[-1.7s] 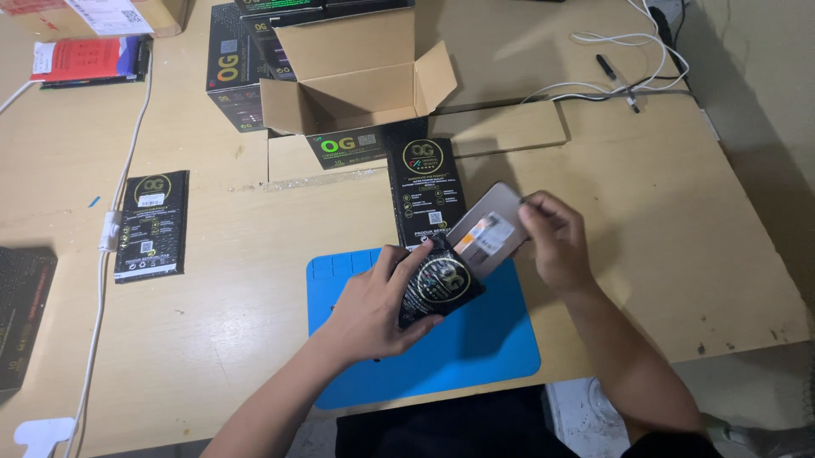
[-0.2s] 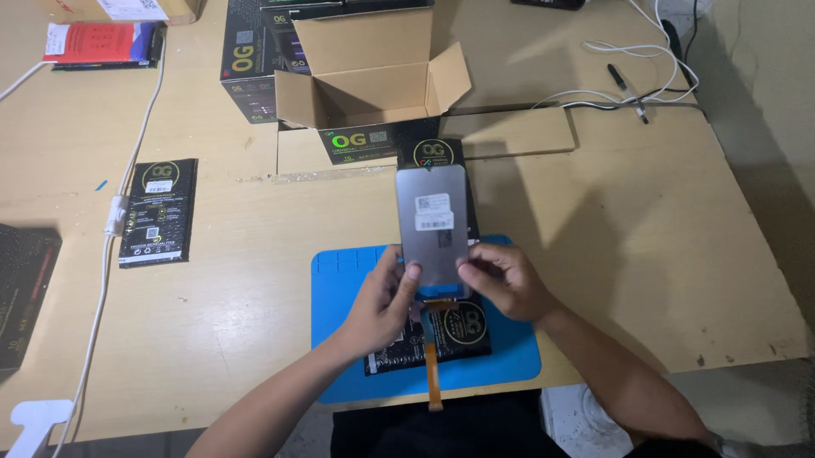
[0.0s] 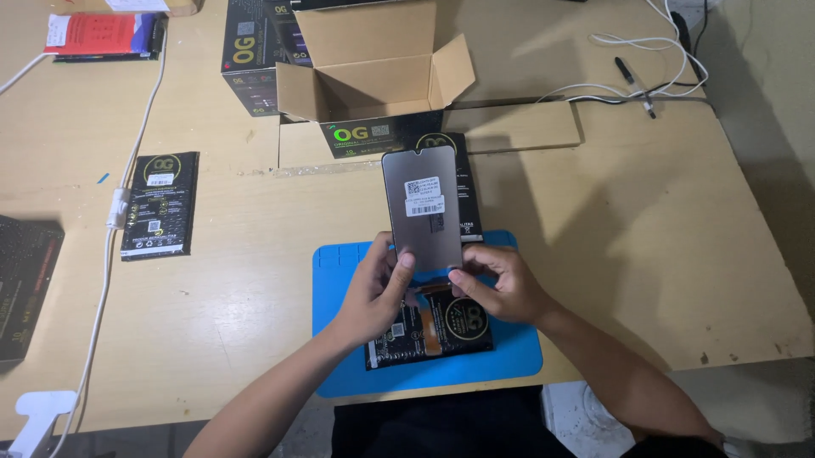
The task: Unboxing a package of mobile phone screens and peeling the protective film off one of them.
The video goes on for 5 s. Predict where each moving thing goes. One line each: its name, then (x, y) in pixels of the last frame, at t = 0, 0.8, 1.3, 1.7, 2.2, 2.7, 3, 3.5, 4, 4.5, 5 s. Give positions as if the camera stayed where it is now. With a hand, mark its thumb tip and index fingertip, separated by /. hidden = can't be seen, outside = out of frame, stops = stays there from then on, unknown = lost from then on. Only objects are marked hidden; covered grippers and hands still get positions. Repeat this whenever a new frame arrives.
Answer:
phone screen with orange flex cable: (424, 214) (437, 204) (442, 204) (441, 207) (474, 177) (506, 151) (469, 174) (439, 197) (434, 202) (418, 237) (420, 247)
left hand: (406, 261)/(421, 243) (437, 276)/(454, 286) (437, 272)/(443, 273) (455, 284)/(448, 269) (439, 279)/(444, 248) (456, 313)/(471, 302) (457, 326)/(465, 311) (434, 304)/(436, 285) (443, 308)/(445, 294) (438, 294)/(441, 291) (442, 295)/(442, 298)
right hand: (451, 274)/(453, 284) (462, 258)/(458, 274) (452, 263)/(453, 277) (442, 271)/(447, 287) (477, 243)/(475, 260) (513, 208)/(501, 220) (477, 233)/(474, 248) (457, 255)/(455, 273) (455, 264)/(453, 281) (454, 276)/(452, 299) (454, 290)/(462, 304)

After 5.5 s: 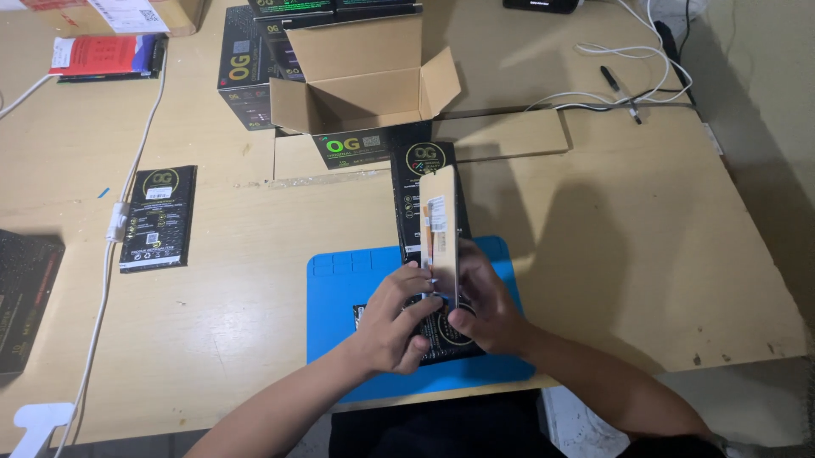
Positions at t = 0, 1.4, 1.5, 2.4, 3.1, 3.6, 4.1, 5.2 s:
phone screen with orange flex cable: (441, 238) (399, 288) (400, 287) (397, 289) (399, 291) (412, 274) (425, 252) (419, 311)
left hand: (427, 345)/(444, 301) (378, 278)/(383, 273) (359, 270)/(381, 271) (385, 277)/(384, 283) (390, 277)/(382, 283) (434, 316)/(402, 295) (430, 309)/(440, 282) (419, 306)/(398, 279)
right hand: (449, 314)/(441, 263) (409, 364)/(392, 279) (411, 364)/(398, 276) (415, 365)/(396, 281) (418, 366)/(397, 280) (420, 354)/(409, 264) (457, 307)/(437, 248) (434, 323)/(394, 280)

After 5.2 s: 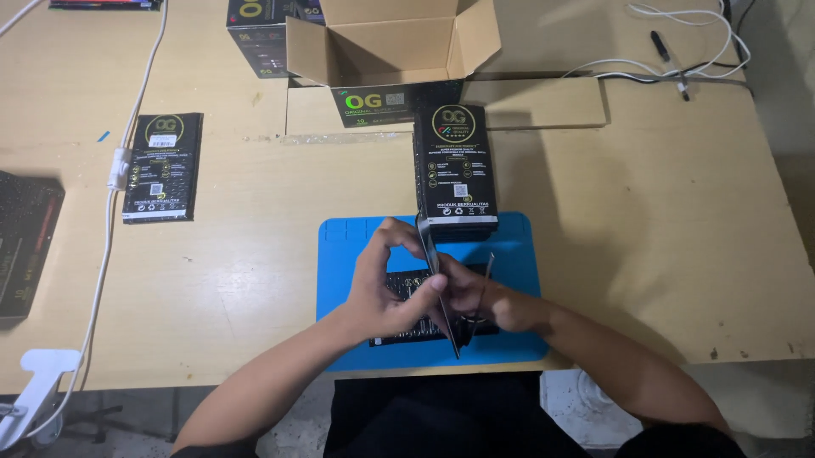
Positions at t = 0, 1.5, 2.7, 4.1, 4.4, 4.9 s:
phone screen with orange flex cable: (439, 286) (456, 223) (458, 229) (464, 186) (467, 184) (462, 193)
left hand: (442, 282)/(421, 251) (438, 256)/(426, 190) (433, 256)/(432, 203) (462, 266)/(467, 272) (449, 266)/(466, 285) (470, 277)/(473, 271)
right hand: (453, 299)/(412, 251) (464, 271)/(453, 217) (466, 277)/(457, 262) (478, 245)/(469, 264) (487, 240)/(470, 256) (461, 251)/(460, 275)

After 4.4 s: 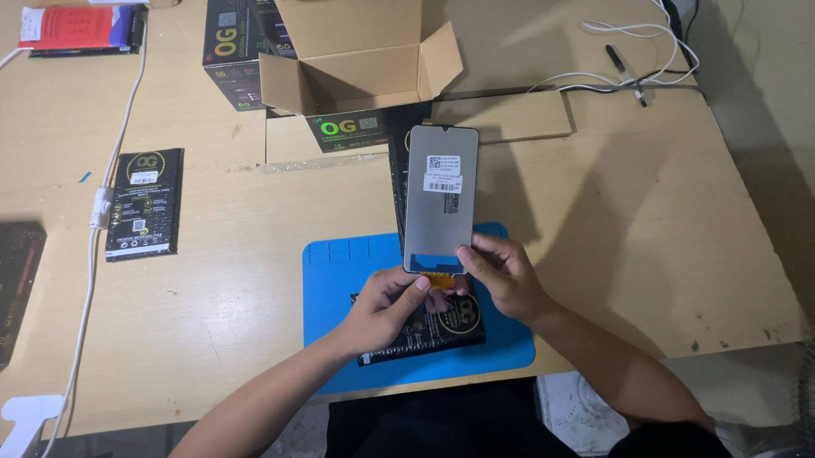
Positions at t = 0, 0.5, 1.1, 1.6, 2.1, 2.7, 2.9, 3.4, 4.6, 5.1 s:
phone screen with orange flex cable: (441, 200) (435, 209) (483, 171) (489, 164) (425, 209) (409, 232) (404, 253) (412, 253) (404, 210) (436, 217)
clear printed protective film: hidden hidden hidden hidden hidden hidden hidden hidden (407, 210) (438, 217)
left hand: (428, 279)/(447, 297) (448, 288)/(451, 282) (428, 280)/(436, 246) (442, 320)/(459, 321) (429, 316)/(443, 305) (431, 298)/(441, 297) (435, 310)/(437, 305) (440, 313)/(437, 309) (352, 226)/(354, 211) (404, 253)/(403, 217)
right hand: (465, 252)/(449, 269) (439, 264)/(440, 287) (489, 225)/(477, 254) (506, 202)/(500, 230) (450, 253)/(443, 272) (446, 262)/(421, 273) (446, 281)/(424, 297) (446, 287)/(450, 308) (475, 226)/(477, 216) (498, 197)/(500, 204)

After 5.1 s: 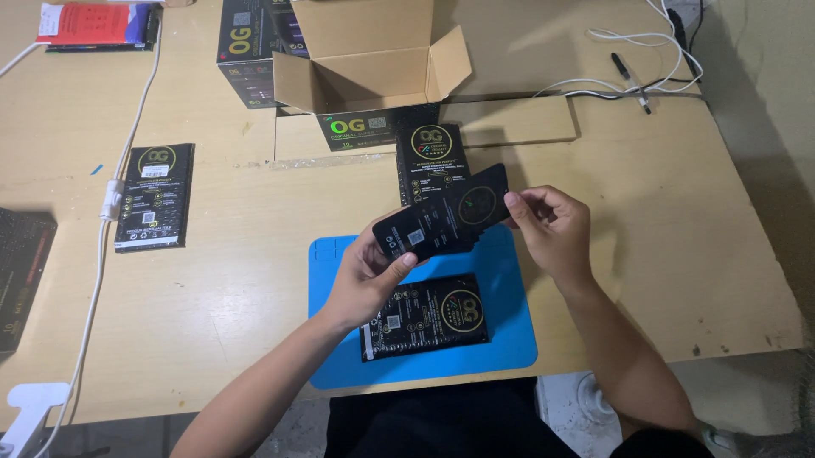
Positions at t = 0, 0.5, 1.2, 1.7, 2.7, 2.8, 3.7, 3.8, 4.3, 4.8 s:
phone screen with orange flex cable: (443, 216) (444, 224) (422, 196) (419, 231) (415, 227) (417, 228) (439, 261) stops
clear printed protective film: (446, 216) (444, 226) (439, 271) (432, 283) (423, 232) (422, 230) (441, 242) (443, 241) (446, 247) (445, 248)
left hand: (411, 250)/(411, 214) (418, 260)/(419, 225) (384, 249)/(382, 195) (377, 282)/(381, 209) (379, 258)/(390, 207) (381, 246)/(398, 213) (385, 241)/(402, 265) (378, 239)/(396, 266) (385, 250)/(403, 268) (385, 244)/(398, 264)
right hand: (504, 198)/(507, 205) (491, 218)/(507, 224) (506, 281)/(510, 270) (519, 274)/(516, 261) (501, 238)/(505, 238) (500, 239)/(509, 242) (517, 205)/(511, 223) (521, 205)/(516, 226) (517, 204)/(511, 223) (511, 209)/(507, 226)

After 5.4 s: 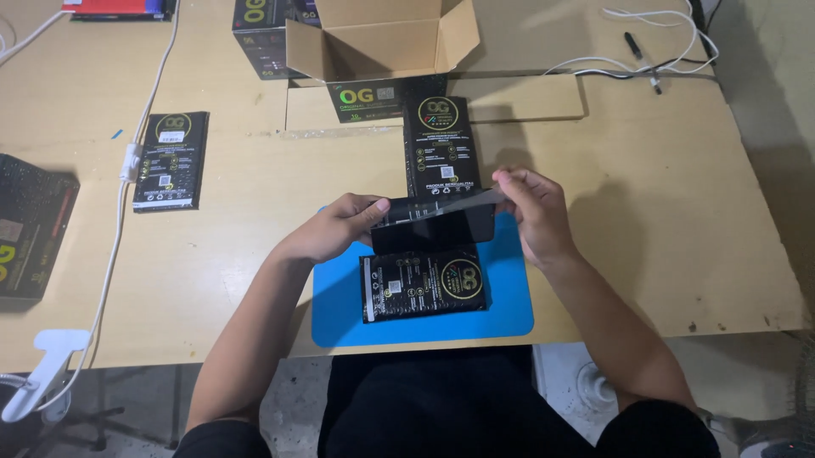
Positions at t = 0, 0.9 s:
right hand: (501, 173)/(496, 183) (497, 183)/(496, 201)

